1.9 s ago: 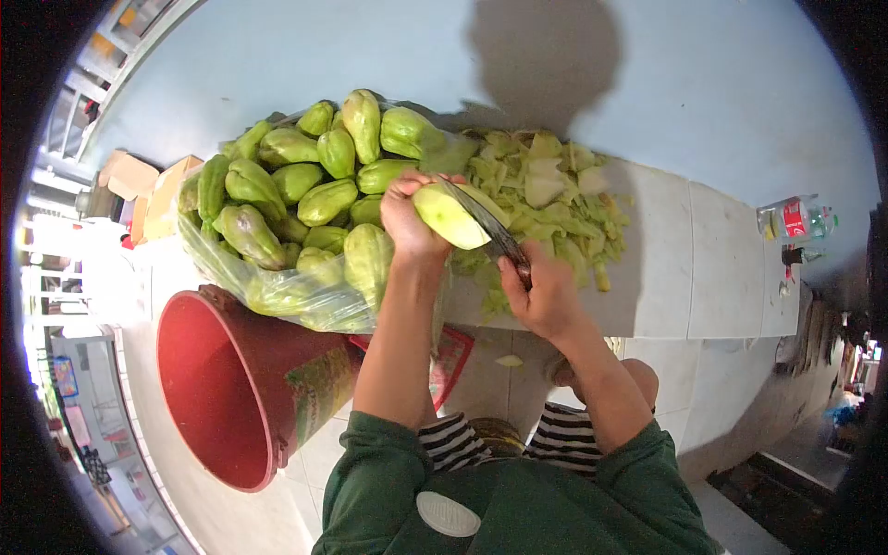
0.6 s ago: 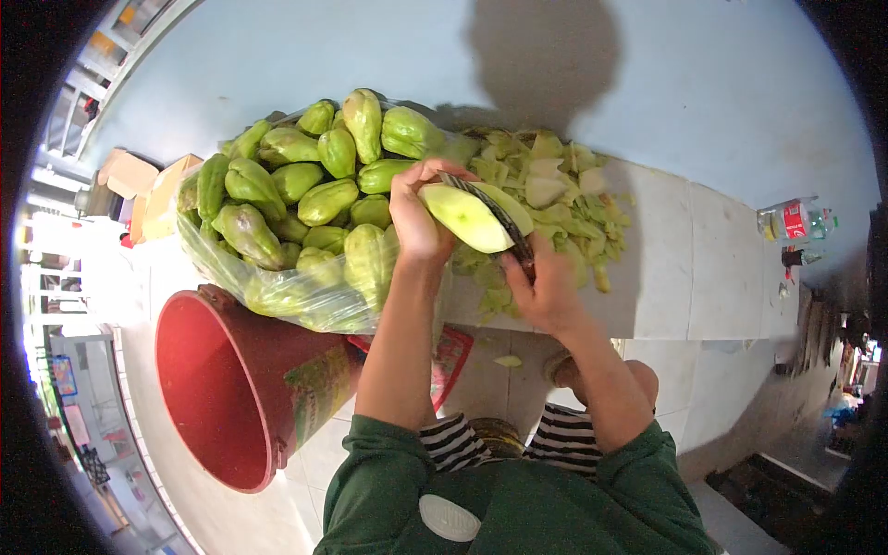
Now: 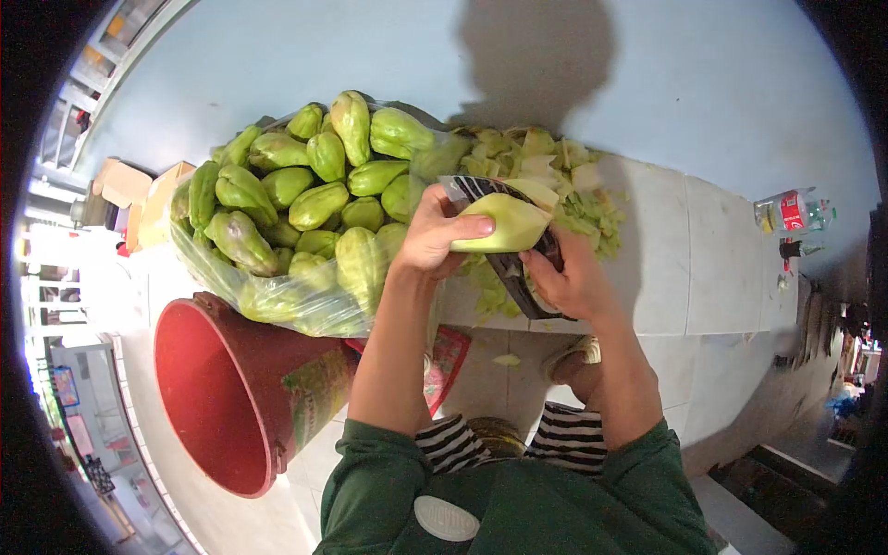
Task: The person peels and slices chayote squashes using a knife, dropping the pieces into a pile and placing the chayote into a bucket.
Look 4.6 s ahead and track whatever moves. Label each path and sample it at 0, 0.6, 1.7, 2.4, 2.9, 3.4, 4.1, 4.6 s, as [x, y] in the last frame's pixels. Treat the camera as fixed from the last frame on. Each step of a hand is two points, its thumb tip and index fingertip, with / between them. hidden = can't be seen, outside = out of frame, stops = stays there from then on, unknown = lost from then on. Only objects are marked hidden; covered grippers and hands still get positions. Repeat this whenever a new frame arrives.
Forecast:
peeled pale green chayote: [499, 223] [506, 218] [435, 183] [439, 187] [456, 195] [465, 198] [468, 201] [431, 183]
black patterned cleaver knife: [511, 254] [506, 252] [539, 194] [515, 220] [517, 215] [515, 211] [514, 213] [535, 196]
left hand: [490, 221]/[499, 189] [475, 189]/[504, 177] [395, 167]/[418, 154] [396, 154]/[449, 148] [422, 162]/[461, 154] [425, 164]/[465, 155] [437, 163]/[481, 160] [390, 157]/[437, 147]
right hand: [524, 253]/[527, 234] [516, 248]/[519, 234] [543, 204]/[548, 213] [532, 222]/[537, 243] [534, 216]/[538, 243] [531, 212]/[536, 243] [525, 216]/[530, 236] [548, 218]/[556, 230]

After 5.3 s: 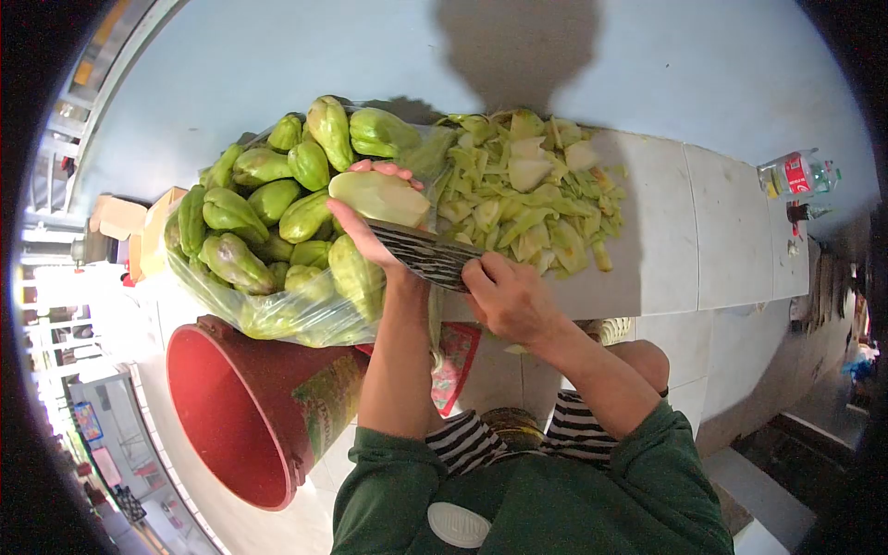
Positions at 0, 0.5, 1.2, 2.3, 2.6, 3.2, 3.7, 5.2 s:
peeled pale green chayote: [379, 198] [396, 195] [413, 194] [428, 189] [434, 183] [423, 179] [414, 179] [434, 196]
black patterned cleaver knife: [433, 257] [435, 250] [439, 240] [443, 222] [463, 207] [474, 210] [501, 203] [501, 216]
left hand: [321, 208]/[366, 166] [337, 206]/[386, 166] [355, 196]/[405, 167] [382, 180]/[423, 157] [441, 180]/[429, 139] [447, 199]/[421, 138] [417, 180]/[401, 133] [390, 168]/[439, 145]
right hand: [470, 290]/[470, 275] [471, 285]/[471, 270] [473, 279]/[473, 267] [473, 270]/[478, 256] [486, 254]/[492, 239] [493, 246]/[495, 226] [510, 235]/[516, 232] [509, 220]/[520, 242]

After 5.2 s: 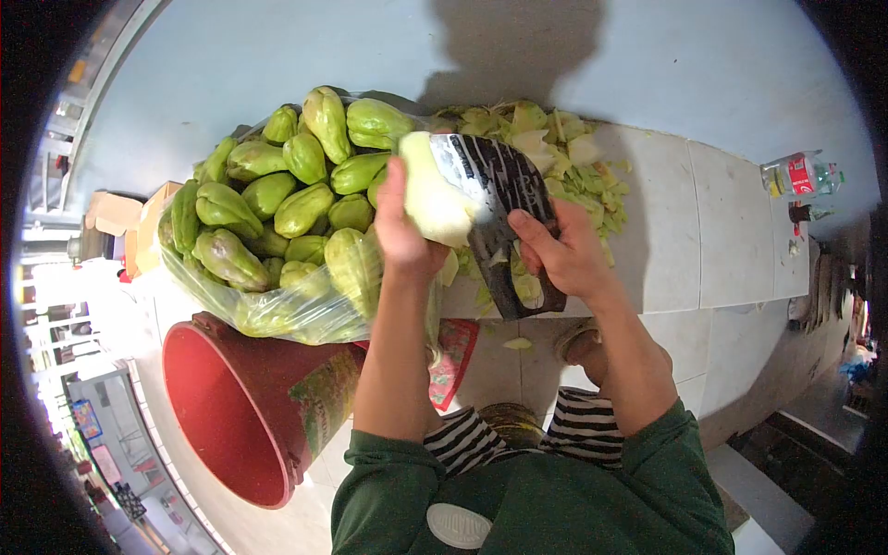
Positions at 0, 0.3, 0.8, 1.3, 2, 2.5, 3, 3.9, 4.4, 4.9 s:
peeled pale green chayote: [434, 191] [447, 195] [447, 197] [438, 191] [426, 183] [421, 182] [462, 174] [373, 189] [200, 343] hidden
black patterned cleaver knife: [504, 212] [501, 212] [496, 214] [493, 212] [520, 203] [593, 154] [476, 222] [530, 178] [574, 193] [587, 207]
right hand: [513, 217]/[524, 240] [510, 216]/[521, 237] [504, 216]/[518, 241] [497, 217]/[513, 243] [537, 191]/[533, 209] [580, 164]/[589, 166] [518, 238]/[518, 222] [555, 205]/[562, 200] [592, 224]/[599, 215] [601, 235]/[611, 230]

